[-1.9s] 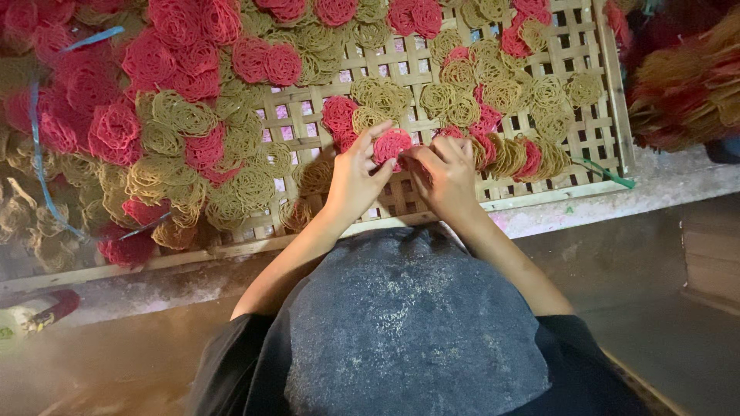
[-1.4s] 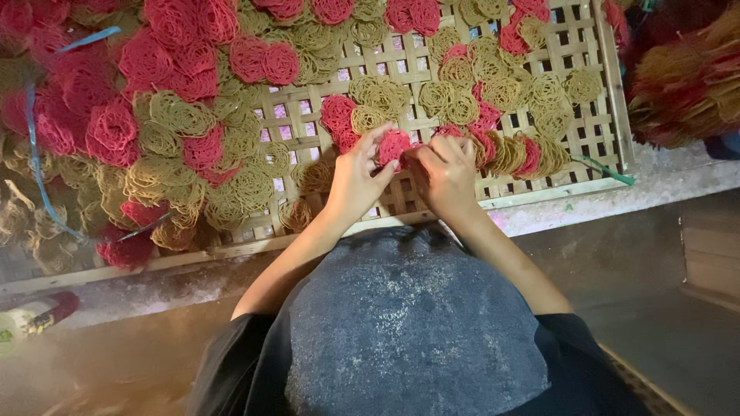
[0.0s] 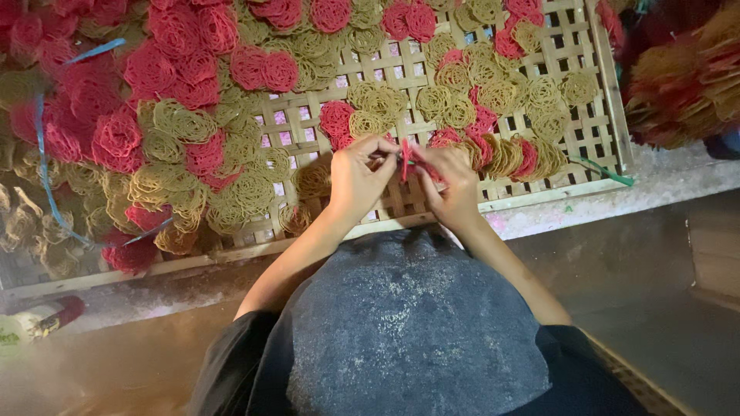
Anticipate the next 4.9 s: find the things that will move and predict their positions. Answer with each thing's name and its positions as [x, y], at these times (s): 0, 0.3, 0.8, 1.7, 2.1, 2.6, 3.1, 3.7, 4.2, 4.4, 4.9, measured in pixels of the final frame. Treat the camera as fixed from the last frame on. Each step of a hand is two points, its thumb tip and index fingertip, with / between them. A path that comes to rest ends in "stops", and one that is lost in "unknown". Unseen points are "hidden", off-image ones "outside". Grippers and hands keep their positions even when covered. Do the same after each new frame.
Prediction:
red noodle cracker: [406, 158] [426, 159] hidden hidden hidden hidden hidden hidden hidden hidden hidden
red noodle cracker: [249, 67] [249, 67] [246, 57] [369, 133] [380, 142] [386, 145] [415, 170] hidden hidden hidden hidden
red noodle cracker: [336, 118] [336, 118] [336, 118] [336, 118] [336, 118] [336, 118] [336, 118] [330, 114] [320, 128] [333, 138] [290, 136]
left hand: [393, 155]/[395, 148] [401, 160]/[405, 152] [260, 60]/[240, 33] [355, 138]/[362, 125] [371, 148]/[376, 133] [376, 155]/[384, 142] [386, 164]/[393, 159] [360, 158]/[339, 112] [306, 122]/[313, 110] [309, 124]/[328, 121] [351, 157]/[349, 130]
right hand: [422, 167]/[417, 149] [439, 161]/[439, 136] [436, 149]/[436, 147] [404, 156]/[406, 152] [401, 159]/[398, 150] [402, 166]/[395, 150] [439, 173]/[423, 158] [438, 161]/[434, 154] [422, 158]/[420, 152] [404, 162]/[402, 158] [402, 162]/[400, 161]

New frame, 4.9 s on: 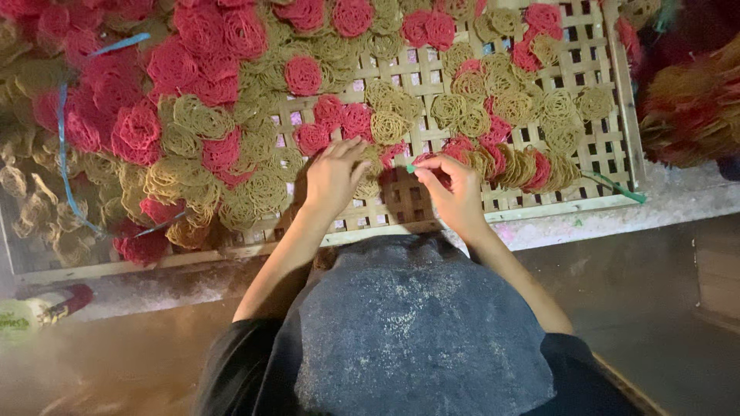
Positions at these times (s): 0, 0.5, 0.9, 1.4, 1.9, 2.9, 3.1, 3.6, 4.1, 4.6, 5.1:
tan noodle cracker: [388, 127] [388, 123] [399, 140] [404, 150] [407, 149] hidden hidden hidden hidden hidden hidden
small tan noodle cracker: [369, 158] [359, 149] [348, 139] stops
tan noodle cracker: hidden hidden hidden hidden hidden hidden [363, 176] [386, 166] [393, 177] stops
left hand: [369, 162]/[368, 136] [390, 138]/[394, 117] [381, 141]/[389, 134] [388, 150]/[394, 142] [395, 162]/[399, 143] [396, 153]/[403, 140] [361, 189]/[371, 166] [368, 168]/[378, 165] [383, 174]/[391, 169] [387, 172]/[394, 169] [390, 174]/[395, 172]
right hand: [419, 170]/[417, 168] [420, 163]/[420, 162] [422, 156]/[422, 158] [421, 161]/[425, 156] [418, 162]/[421, 157] [425, 167]/[426, 161] [427, 165]/[425, 163] [408, 177]/[414, 174] [406, 179]/[409, 174] [409, 178]/[413, 174] [419, 189]/[412, 173]

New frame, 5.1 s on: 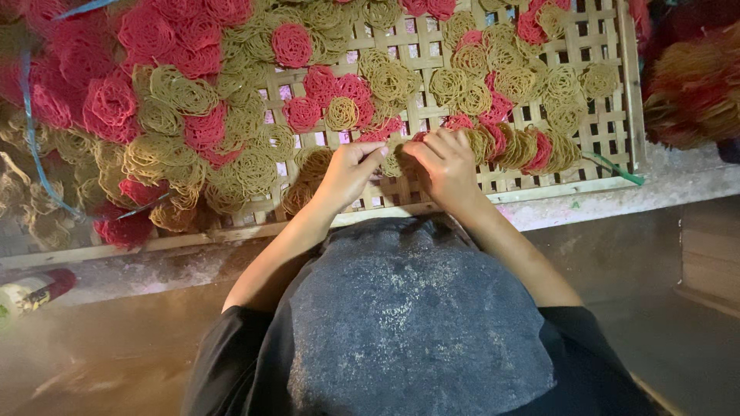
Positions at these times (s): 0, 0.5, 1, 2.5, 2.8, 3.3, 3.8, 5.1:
tan noodle cracker: hidden hidden hidden [393, 104] [401, 110] [409, 117] [421, 139] hidden
left hand: [386, 150]/[391, 148] [386, 149]/[391, 143] [395, 158]/[402, 150] [375, 112]/[386, 103] [388, 120]/[399, 102] [396, 126]/[406, 107] [405, 122]/[409, 115] [277, 167]/[270, 138]
right hand: [416, 165]/[408, 149] [416, 170]/[399, 141] [418, 165]/[403, 142] [410, 132]/[408, 138] [408, 130]/[409, 140] [411, 129]/[415, 132] [433, 129]/[432, 115] [435, 134]/[431, 137]

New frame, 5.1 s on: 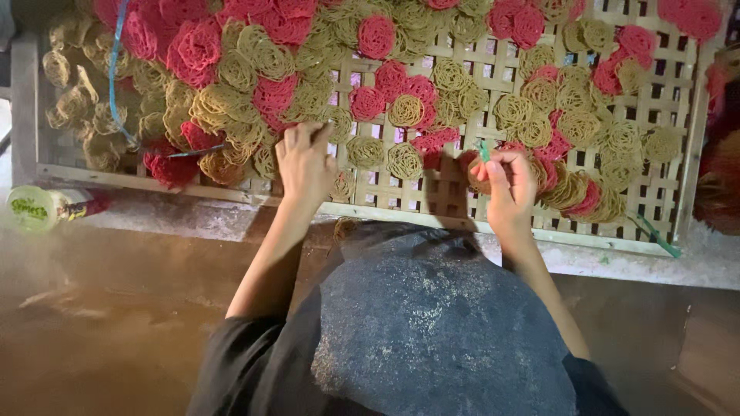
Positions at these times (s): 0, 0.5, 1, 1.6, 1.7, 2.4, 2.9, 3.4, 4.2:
tan noodle cracker: [333, 125] [361, 133] [430, 151] [435, 156] [437, 158] [440, 161] [480, 166] hidden hidden
tan noodle cracker: hidden hidden [269, 62] [269, 62] [269, 62] [269, 62] [269, 62] [269, 62] [322, 96]
left hand: [328, 157]/[329, 128] [341, 128]/[349, 134] [411, 147]/[418, 142] [420, 154]/[426, 147] [420, 155]/[427, 150] [439, 169]/[444, 155] [465, 161]/[475, 154] [418, 142]/[422, 120] [332, 101]/[335, 76]
right hand: [493, 165]/[488, 166] [465, 170]/[464, 172] [451, 170]/[457, 171] [452, 169]/[460, 167] [451, 170]/[460, 166] [451, 175]/[456, 169] [494, 164]/[502, 139] [467, 171]/[468, 169] [465, 165]/[465, 162]

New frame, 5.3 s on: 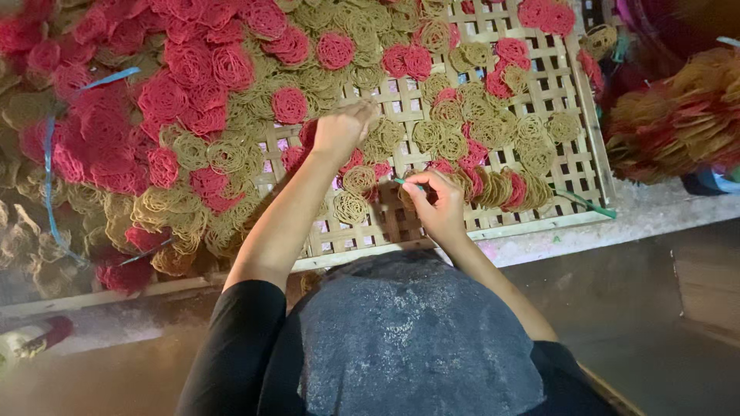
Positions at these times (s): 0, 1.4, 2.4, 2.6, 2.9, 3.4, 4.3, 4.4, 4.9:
green string of threaded crackers: [495, 188] [495, 184] [495, 184] [495, 184] [494, 184] [488, 186] [458, 194] [457, 195] [449, 191]
tan noodle cracker: [361, 112] [384, 169] [390, 173] [390, 178] [402, 187] hidden hidden hidden hidden
tan noodle cracker: hidden hidden hidden hidden hidden hidden [387, 138] [377, 145] [370, 161]
left hand: [367, 117]/[372, 99] [373, 171]/[373, 161] [382, 178]/[382, 168] [385, 178]/[382, 172] [384, 179]/[381, 178] [391, 161]/[393, 149] [381, 137]/[384, 129] [362, 140]/[372, 138] [361, 168]/[366, 148]
right hand: [407, 185]/[410, 184] [390, 177]/[395, 172] [402, 177]/[400, 164] [402, 185]/[399, 161] [422, 185]/[418, 169] [413, 192]/[406, 185] [404, 169]/[397, 167] [399, 168]/[394, 167] [375, 166]/[376, 173]

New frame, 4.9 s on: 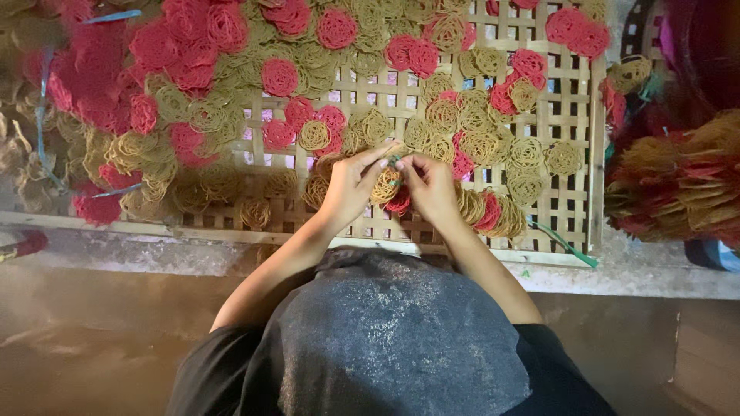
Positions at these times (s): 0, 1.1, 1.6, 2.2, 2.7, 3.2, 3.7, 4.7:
green string of threaded crackers: [468, 205] [470, 199] [469, 196] [464, 196] [462, 196] stops
tan noodle cracker: [394, 156] [381, 175] hidden hidden hidden hidden hidden hidden
red noodle cracker: hidden hidden hidden hidden [198, 12] [244, 29] [281, 71] [346, 146]
left hand: [384, 162]/[394, 143] [360, 162]/[368, 157] [380, 181]/[383, 169] [375, 166]/[378, 158] [240, 32]/[215, 13] [247, 41]/[236, 17] [279, 83]/[253, 43] [345, 164]/[348, 140]
right hand: [399, 162]/[398, 169] [394, 158]/[391, 135] [380, 170]/[382, 166] [383, 164]/[385, 142] [392, 156]/[387, 152] [381, 161]/[379, 160] [375, 164]/[374, 163] [360, 164]/[368, 165]

